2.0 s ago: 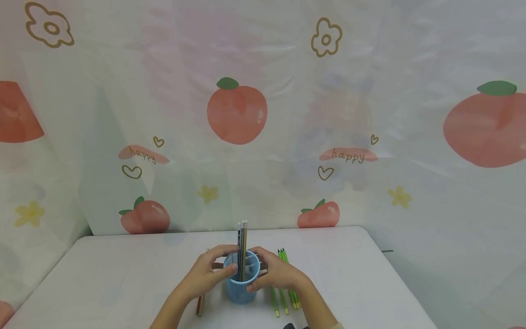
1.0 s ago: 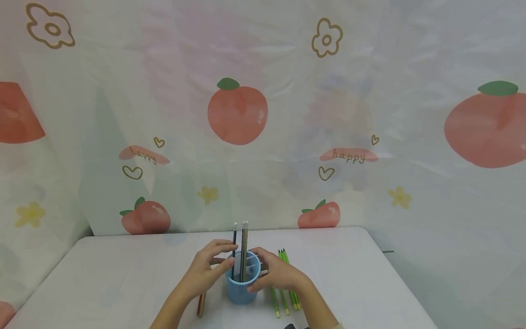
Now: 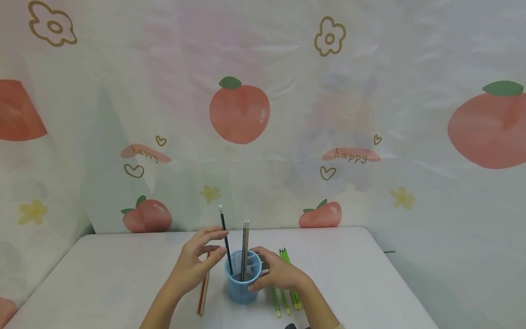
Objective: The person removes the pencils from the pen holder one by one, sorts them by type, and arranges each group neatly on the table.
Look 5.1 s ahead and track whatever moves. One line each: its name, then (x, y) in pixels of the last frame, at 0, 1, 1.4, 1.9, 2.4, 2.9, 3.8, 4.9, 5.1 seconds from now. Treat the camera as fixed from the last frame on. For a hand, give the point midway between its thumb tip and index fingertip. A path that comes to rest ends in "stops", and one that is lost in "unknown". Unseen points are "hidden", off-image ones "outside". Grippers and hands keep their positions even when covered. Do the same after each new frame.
dark blue pencil: (226, 240) (207, 229) (201, 232) (196, 238) (196, 244) (195, 251) (196, 267) (195, 281) (195, 283)
left hand: (237, 240) (218, 230) (212, 230) (207, 228) (205, 228) (205, 234) (208, 248) (209, 262) (209, 262)

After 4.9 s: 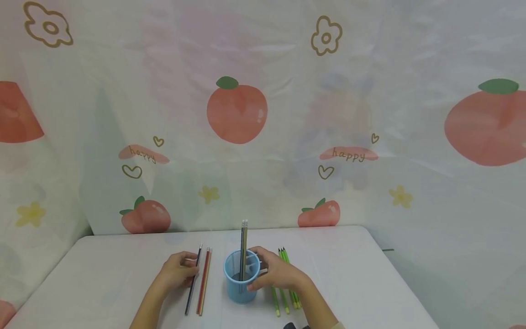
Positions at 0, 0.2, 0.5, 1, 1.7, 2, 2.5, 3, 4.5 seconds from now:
left hand: (208, 262) (208, 262) (208, 261) (213, 249) (232, 243) (242, 248) (253, 254) (255, 259) (250, 254)

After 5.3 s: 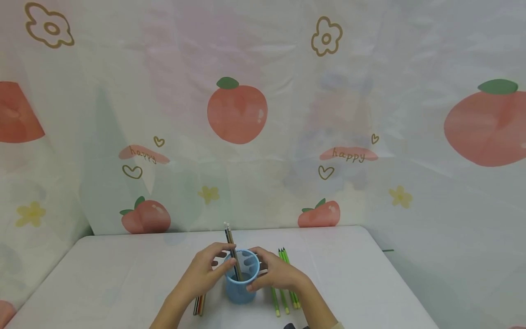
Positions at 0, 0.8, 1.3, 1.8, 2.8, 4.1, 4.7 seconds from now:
black and silver striped pencil: (232, 252) (224, 248) (219, 243) (211, 239) (195, 241) (189, 257) (192, 272)
left hand: (246, 252) (236, 243) (229, 238) (220, 233) (205, 229) (202, 238) (207, 252)

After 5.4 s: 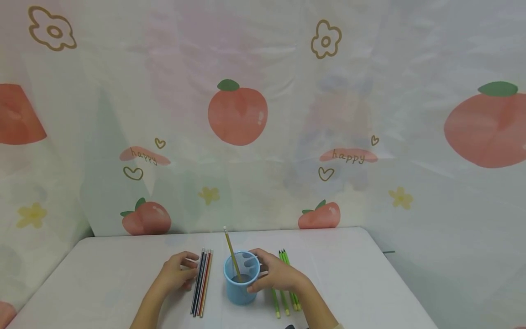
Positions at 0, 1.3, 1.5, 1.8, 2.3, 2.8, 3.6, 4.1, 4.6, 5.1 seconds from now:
yellow pencil: (233, 254) (233, 254) (233, 255) (233, 255) (230, 253) (227, 249) (217, 241) (204, 243) (199, 251) (192, 258)
left hand: (208, 264) (241, 256) (242, 257) (242, 255) (241, 253) (237, 248) (224, 239) (214, 237) (212, 239) (208, 245)

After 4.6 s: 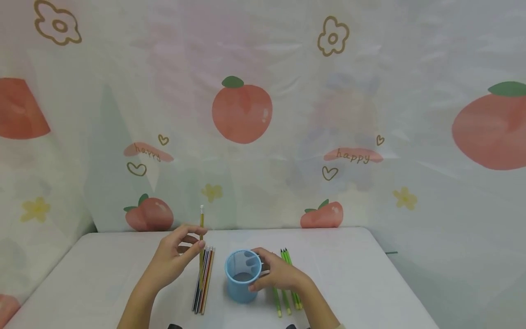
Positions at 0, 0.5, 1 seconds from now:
yellow pencil: (201, 249) (195, 255) (192, 271)
left hand: (215, 237) (211, 243) (210, 253)

